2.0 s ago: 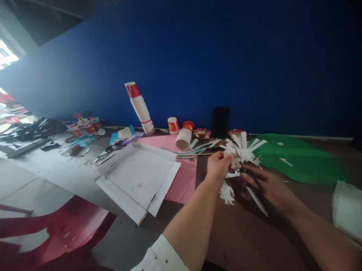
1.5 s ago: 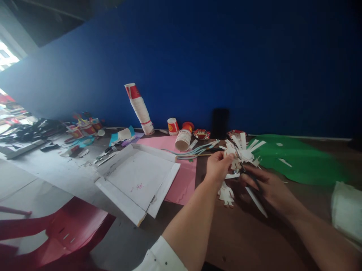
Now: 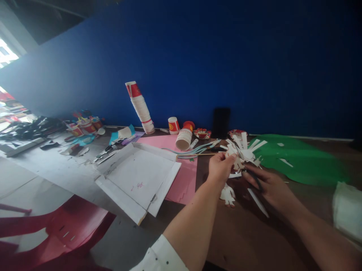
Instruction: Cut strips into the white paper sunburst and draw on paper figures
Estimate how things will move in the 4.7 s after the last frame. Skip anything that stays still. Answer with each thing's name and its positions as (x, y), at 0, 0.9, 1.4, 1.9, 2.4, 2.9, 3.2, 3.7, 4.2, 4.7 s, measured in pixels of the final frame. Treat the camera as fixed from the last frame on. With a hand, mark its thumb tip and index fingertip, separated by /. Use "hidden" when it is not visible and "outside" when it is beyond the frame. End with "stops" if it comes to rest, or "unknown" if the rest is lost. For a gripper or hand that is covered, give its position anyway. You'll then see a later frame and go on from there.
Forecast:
right hand: (242, 172)/(236, 169) (239, 173)/(235, 168) (241, 177)/(236, 170) (242, 175)/(237, 172) (241, 177)/(238, 173) (241, 174)/(237, 169) (242, 173)/(238, 172) stops

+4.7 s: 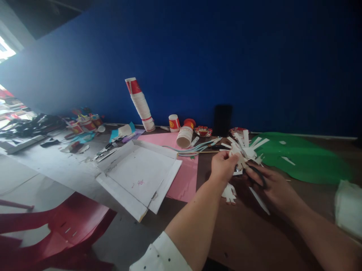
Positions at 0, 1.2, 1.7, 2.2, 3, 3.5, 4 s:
small white paper figure cutout: (238, 157) (233, 152) stops

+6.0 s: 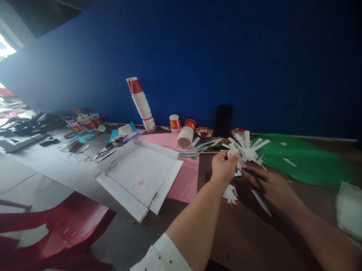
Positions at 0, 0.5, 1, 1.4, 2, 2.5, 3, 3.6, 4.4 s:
small white paper figure cutout: (236, 156) (237, 157) (237, 157) (237, 157) (238, 157) (235, 155) (228, 151) (247, 164) (245, 165)
black-handled scissors: (248, 171) (249, 172) (249, 171) (249, 171) (251, 169) (248, 168) (247, 164) (264, 160) (263, 162)
left hand: (237, 154)/(235, 160) (238, 155)/(235, 162) (238, 155)/(235, 161) (237, 154)/(235, 160) (238, 155)/(234, 161) (238, 151)/(232, 159) (230, 146)/(226, 152) (254, 161)/(247, 166) (253, 162)/(246, 167)
right hand: (241, 174)/(236, 171) (241, 174)/(237, 171) (242, 174)/(237, 171) (241, 174)/(237, 171) (246, 171)/(247, 179) (247, 173)/(244, 179) (245, 170)/(239, 166) (255, 166)/(255, 156) (254, 166)/(252, 156)

